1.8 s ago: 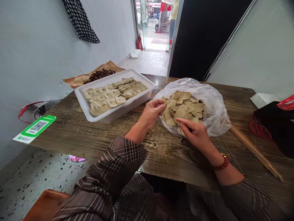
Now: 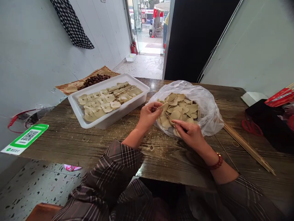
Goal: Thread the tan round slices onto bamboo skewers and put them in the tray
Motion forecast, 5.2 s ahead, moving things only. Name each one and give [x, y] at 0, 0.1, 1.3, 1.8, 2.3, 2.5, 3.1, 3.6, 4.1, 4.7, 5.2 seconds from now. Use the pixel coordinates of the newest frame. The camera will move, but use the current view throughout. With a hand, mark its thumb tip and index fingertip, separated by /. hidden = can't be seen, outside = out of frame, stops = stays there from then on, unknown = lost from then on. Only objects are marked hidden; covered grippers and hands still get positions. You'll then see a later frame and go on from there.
bamboo skewer: [175, 125] [175, 125] [175, 126] [176, 126] [173, 122] [172, 122] [179, 121] [193, 113] [190, 114] [191, 113] [191, 120]
tan round slice: [164, 106] [165, 107] [167, 109] [170, 112] [167, 108] [167, 109] [178, 113] [190, 105] [189, 106] [188, 106] [187, 113]
tan round slice: hidden hidden hidden hidden hidden hidden hidden hidden hidden [177, 114] [160, 110]
left hand: [166, 109]/[164, 108] [164, 108]/[162, 107] [166, 110]/[164, 109] [170, 114]/[168, 105] [171, 111]/[171, 108] [169, 109]/[168, 106] [180, 114]/[179, 114] [178, 132]/[186, 130] [181, 133]/[185, 135] [181, 127]/[183, 130] [161, 107]/[159, 108]
right hand: [176, 126]/[170, 122] [177, 126]/[170, 121] [176, 126]/[171, 122] [176, 124]/[172, 124] [174, 124]/[171, 125] [174, 124]/[171, 125] [178, 120]/[178, 126] [192, 110]/[190, 115] [190, 112]/[188, 117] [189, 113]/[187, 117] [189, 120]/[187, 122]

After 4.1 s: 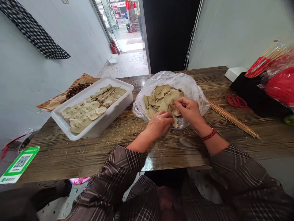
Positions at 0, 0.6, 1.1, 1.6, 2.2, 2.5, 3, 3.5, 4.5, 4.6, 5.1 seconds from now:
bamboo skewer: [175, 103] [176, 102] [176, 109] [175, 140] [178, 135] [178, 137] [170, 130] [163, 117] stops
tan round slice: [172, 96] [172, 96] [172, 103] [169, 127] [174, 123] [174, 123] [166, 121] [157, 113] stops
tan round slice: hidden [163, 107] [145, 107] [143, 105] [147, 103] [146, 105] [142, 103] [138, 101] stops
left hand: [171, 123]/[175, 124] [169, 117]/[172, 120] [145, 103]/[145, 105] [144, 109]/[143, 102] [146, 106]/[147, 102] [147, 109]/[147, 103] [144, 108]/[143, 103] [139, 104]/[137, 100] stops
right hand: [173, 102]/[174, 107] [173, 102]/[174, 107] [174, 109]/[175, 112] [172, 136]/[173, 136] [174, 130]/[176, 131] [174, 131]/[174, 132] [167, 128]/[168, 133] [161, 117]/[161, 120] stops

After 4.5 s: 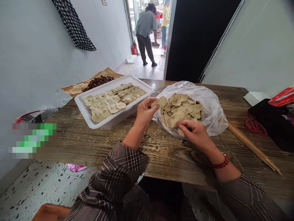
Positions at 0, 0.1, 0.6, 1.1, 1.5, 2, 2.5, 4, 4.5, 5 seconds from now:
tan round slice: [160, 103] [160, 102] [161, 102] [161, 103] [162, 103] [163, 103] [162, 105] [165, 106] [169, 107] [164, 105]
left hand: [161, 105]/[160, 102] [161, 105]/[160, 102] [161, 106]/[159, 102] [161, 107]/[161, 104] [161, 107]/[161, 105] [163, 107]/[160, 104] [161, 104]/[158, 105] [164, 109]/[164, 107] [168, 107]/[169, 106] [168, 106]/[167, 104]

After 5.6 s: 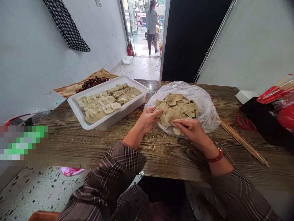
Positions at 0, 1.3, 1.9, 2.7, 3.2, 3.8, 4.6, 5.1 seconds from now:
bamboo skewer: [175, 123] [176, 120] [190, 110] [188, 110] [178, 122] [175, 125] stops
tan round slice: [171, 116] [174, 114] [189, 103] [186, 104] [173, 118] [170, 122] stops
tan round slice: [162, 109] [168, 109] [189, 95] [184, 97] [169, 111] [164, 115] stops
tan round slice: hidden hidden [171, 112] [166, 109] [157, 107] [150, 102] stops
left hand: [166, 111]/[166, 110] [172, 111]/[170, 110] [173, 118]/[169, 118] [168, 108]/[162, 109] [158, 108]/[155, 105] [149, 102]/[147, 101] [155, 105]/[153, 105] [151, 104]/[148, 104]
right hand: [176, 124]/[171, 124] [175, 120]/[174, 125] [191, 109]/[187, 112] [189, 110]/[185, 114] [177, 122]/[176, 126] [175, 127]/[173, 130] stops

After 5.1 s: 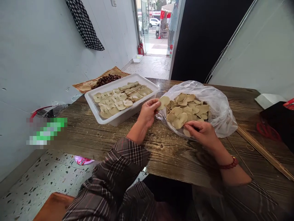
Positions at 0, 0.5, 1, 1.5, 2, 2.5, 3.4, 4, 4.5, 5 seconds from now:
bamboo skewer: [186, 125] [185, 125] [186, 125] [185, 125] [185, 124] [186, 124] [184, 123] [195, 115] [201, 112] [199, 112]
tan round slice: [180, 121] [180, 121] [180, 120] [179, 120] [180, 119] [179, 119] [177, 117] [192, 109] [199, 105] [197, 106]
tan round slice: [175, 114] [174, 115] [175, 114] [175, 114] [175, 113] [175, 113] [172, 111] [188, 102] [196, 98] [194, 99]
tan round slice: [164, 103] [166, 104] [167, 104] [171, 107] [171, 106] [171, 105] [168, 105] [185, 96] [195, 92] [193, 93]
left hand: [163, 103]/[159, 102] [165, 105]/[161, 104] [166, 106]/[164, 105] [170, 110]/[167, 102] [172, 110]/[168, 108] [170, 106]/[171, 105] [172, 105]/[172, 104] [174, 105]/[175, 105] [178, 121]/[178, 118] [177, 121]/[179, 122]
right hand: [185, 126]/[183, 129] [185, 126]/[183, 130] [185, 126]/[184, 130] [184, 125]/[182, 129] [185, 123]/[182, 128] [184, 124]/[181, 128] [184, 124]/[180, 126] [194, 116]/[190, 118] [201, 112]/[196, 114] [199, 112]/[195, 115]

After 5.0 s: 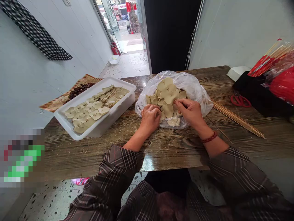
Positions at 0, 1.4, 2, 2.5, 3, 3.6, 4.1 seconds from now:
bamboo skewer: [176, 102] [169, 115] stops
tan round slice: [172, 96] [163, 113] [162, 116] stops
tan round slice: [168, 91] [156, 109] [155, 112] stops
tan round slice: [165, 85] [150, 104] [149, 107] stops
tan round slice: [159, 113] [137, 101] [135, 100] [137, 101] [137, 102] [138, 102] [140, 102]
left hand: [160, 116]/[162, 116] [137, 102]/[135, 100] [134, 102]/[132, 101] [137, 102]/[135, 101] stops
right hand: [175, 102]/[173, 106] [169, 116]/[167, 119] [168, 119]/[166, 121] stops

